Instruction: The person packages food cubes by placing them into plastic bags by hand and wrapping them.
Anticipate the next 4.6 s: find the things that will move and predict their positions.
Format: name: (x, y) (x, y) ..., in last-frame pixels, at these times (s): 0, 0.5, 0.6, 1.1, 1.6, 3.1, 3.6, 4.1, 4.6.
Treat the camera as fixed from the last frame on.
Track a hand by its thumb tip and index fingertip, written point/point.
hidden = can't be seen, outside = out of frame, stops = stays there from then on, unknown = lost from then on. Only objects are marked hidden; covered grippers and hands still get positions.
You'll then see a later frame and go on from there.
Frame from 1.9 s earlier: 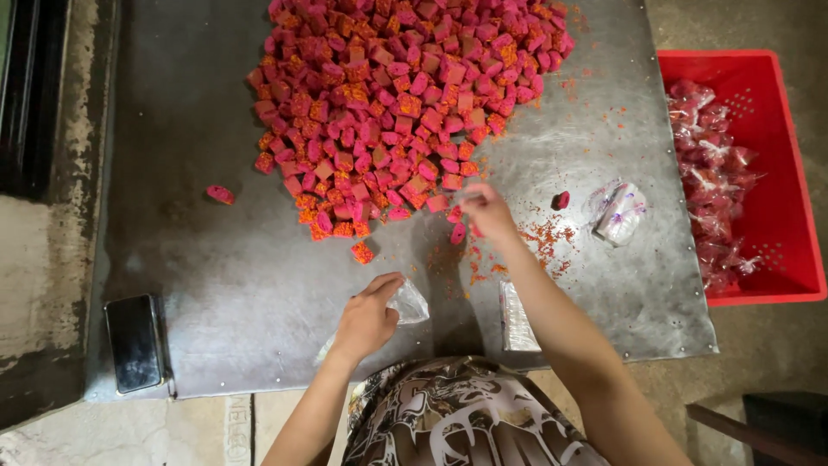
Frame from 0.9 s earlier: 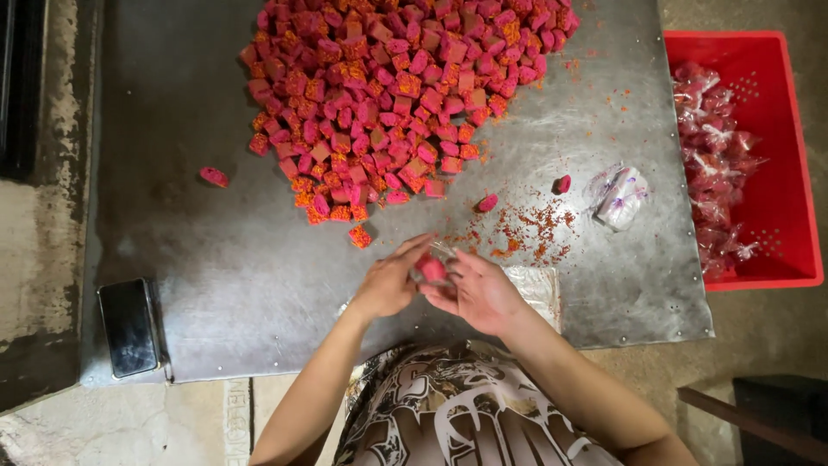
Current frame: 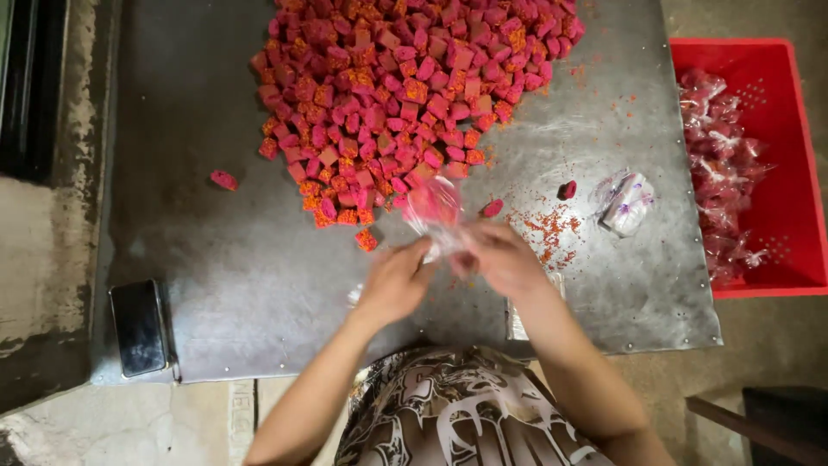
clear plastic bag: (435, 217) (431, 239) (435, 271) (404, 316) (423, 277) hidden hidden hidden hidden
clear plastic bag: hidden hidden hidden hidden hidden hidden (325, 231) (402, 257) (408, 269)
handful of pink food cubes: (431, 203) (431, 232) (436, 263) (405, 310) hidden hidden hidden hidden hidden
left hand: (434, 276)/(439, 264) (411, 262)/(414, 276) (404, 262)/(415, 263) (407, 288)/(412, 281) (416, 276)/(423, 252) (275, 195)/(254, 178) (313, 233)/(299, 225) (361, 229)/(361, 218) (395, 251)/(391, 230)
right hand: (465, 255)/(454, 255) (469, 261)/(458, 263) (467, 269)/(453, 265) (425, 302)/(424, 300) (418, 258)/(415, 261) (802, 162)/(807, 146) (791, 213)/(804, 205) (555, 217)/(562, 183) (423, 243)/(426, 243)

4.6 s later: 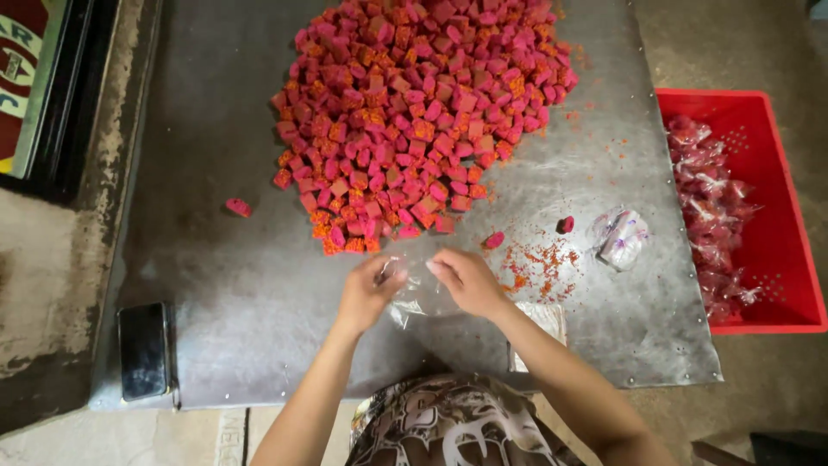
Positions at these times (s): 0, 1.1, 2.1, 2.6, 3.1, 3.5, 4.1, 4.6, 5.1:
clear plastic bag: (417, 290) (449, 309) (441, 322) (429, 299) (411, 304) (377, 310) (413, 308) (417, 324) (404, 288)
handful of pink food cubes: hidden hidden hidden hidden hidden (438, 203) (439, 248) (443, 280) (467, 275)
left hand: (404, 272)/(400, 253) (431, 304)/(429, 305) (426, 306)/(422, 312) (414, 295)/(412, 296) (420, 338)/(436, 308) (351, 321)/(356, 288) (386, 315)/(400, 283) (390, 329)/(405, 298) (380, 304)/(381, 269)
right hand: (431, 265)/(434, 264) (462, 270)/(462, 276) (440, 298)/(441, 295) (440, 295)/(443, 286) (415, 343)/(407, 321) (422, 204)/(436, 198) (432, 262)/(431, 226) (454, 302)/(437, 269) (480, 272)/(459, 253)

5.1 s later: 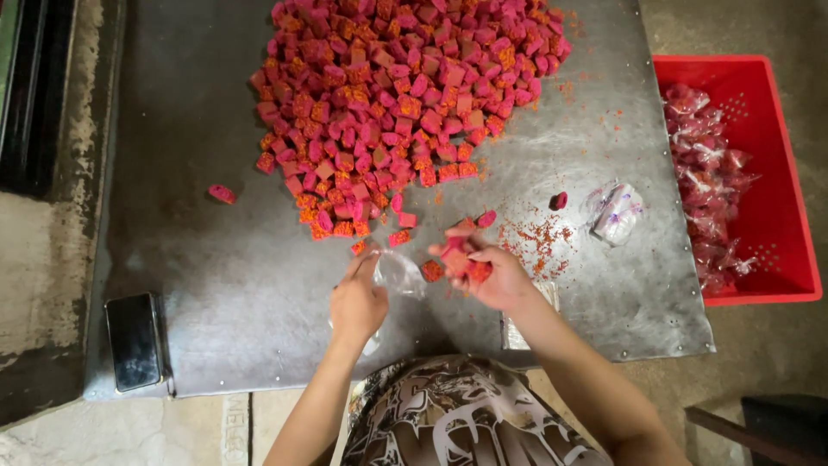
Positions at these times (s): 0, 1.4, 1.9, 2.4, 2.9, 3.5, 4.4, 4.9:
clear plastic bag: (399, 273) (417, 280) (408, 280) (440, 297) (433, 301) (411, 275) (429, 274) (515, 212)
handful of pink food cubes: (462, 260) (418, 280) (408, 281) (445, 312) (432, 307) (413, 270) (432, 280) (509, 215)
left hand: (374, 290)/(374, 254) (405, 304)/(413, 264) (398, 294)/(407, 258) (422, 303)/(428, 264) (420, 302)/(423, 304) (401, 228)/(399, 244) (433, 265)/(433, 252) (446, 265)/(441, 250)
right hand: (476, 257)/(454, 237) (436, 284)/(444, 256) (413, 298)/(410, 268) (448, 276)/(453, 272) (456, 284)/(448, 286) (446, 248)/(440, 252) (426, 246)/(432, 248) (528, 214)/(506, 203)

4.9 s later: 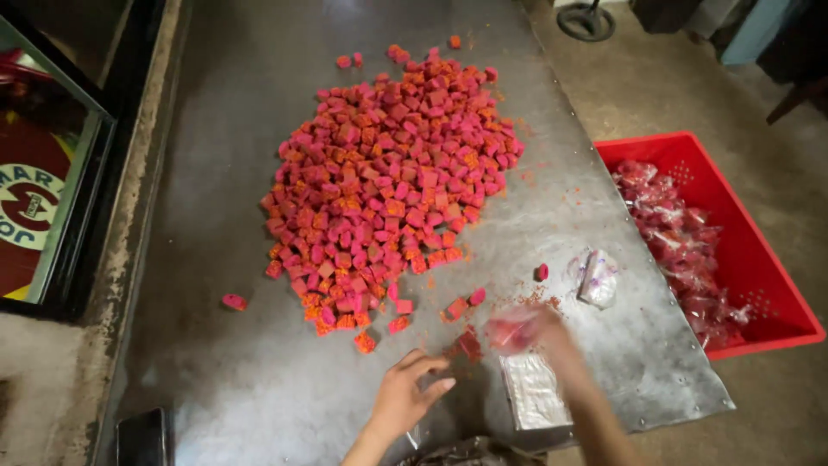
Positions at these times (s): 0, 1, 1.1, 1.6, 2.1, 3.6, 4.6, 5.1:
clear plastic bag: hidden (434, 379) (437, 362) (456, 387) (440, 417) (440, 410) (443, 385) (410, 381)
left hand: (448, 383)/(442, 369) (426, 363)/(403, 337) (426, 368)/(411, 339) (433, 394)/(433, 393) (429, 380)/(429, 376) (433, 402)/(430, 387) (427, 379)/(429, 398) (391, 374)/(390, 377)
right hand: (526, 329)/(504, 322) (447, 350)/(452, 358) (465, 337)/(469, 342) (466, 349)/(472, 354) (452, 371)/(458, 370) (433, 377)/(444, 378) (448, 350)/(450, 348) (437, 378)/(436, 375)

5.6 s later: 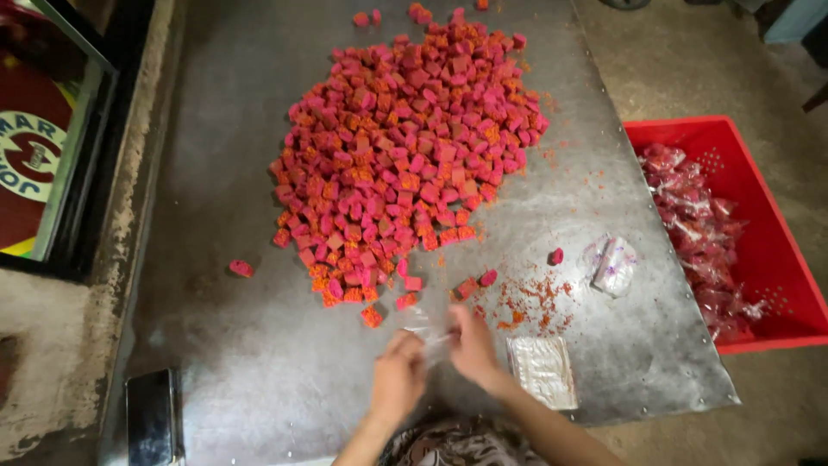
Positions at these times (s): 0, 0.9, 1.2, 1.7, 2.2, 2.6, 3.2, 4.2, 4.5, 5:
clear plastic bag: (431, 337) (373, 359) (394, 366) (422, 354) (444, 359) (436, 332) (421, 292) (441, 386) (435, 373) (452, 370)
handful of pink food cubes: hidden (448, 243) (446, 257) (467, 266) (451, 369) (434, 332) (413, 283) (444, 392) (436, 379) (454, 377)
left hand: (414, 361)/(420, 349) (354, 373)/(359, 337) (375, 377)/(382, 342) (405, 374)/(408, 332) (435, 377)/(434, 330) (417, 348)/(419, 308) (427, 331)/(427, 310) (430, 366)/(437, 352) (422, 358)/(431, 325) (447, 355)/(443, 344)
right hand: (446, 341)/(444, 323) (440, 257)/(442, 218) (440, 269)/(443, 238) (479, 241)/(458, 248) (454, 346)/(439, 349) (446, 360)/(453, 351) (453, 323)/(447, 334) (427, 358)/(428, 358) (434, 347)/(430, 348) (439, 342)/(442, 350)

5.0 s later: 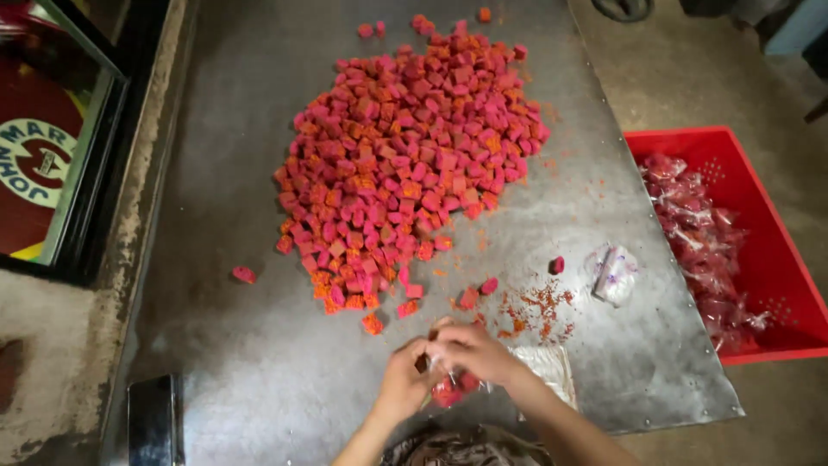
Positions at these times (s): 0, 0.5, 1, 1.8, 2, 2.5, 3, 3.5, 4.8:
clear plastic bag: (452, 381) (588, 274) hidden hidden hidden hidden hidden hidden hidden
purple-printed packet of plastic bags: (615, 274) (615, 274) (615, 274) (620, 288) (538, 284) (427, 310) (433, 339) (437, 368) (444, 333)
handful of pink food cubes: (453, 387) (581, 274) hidden hidden hidden hidden hidden hidden hidden
left hand: (446, 365)/(442, 355) (432, 383)/(424, 353) (437, 398)/(430, 353) (449, 401)/(448, 375) (477, 387)/(485, 363) (447, 350)/(448, 342) (439, 370)/(436, 373) (427, 384)/(428, 383) (445, 371)/(450, 360)
right hand: (439, 352)/(442, 360) (585, 285)/(574, 272) (591, 380)/(616, 375) (651, 283)/(655, 289) (573, 285)/(579, 288) (453, 340)/(443, 327) (454, 373)/(444, 348) (447, 374)/(444, 367) (449, 356)/(446, 340)

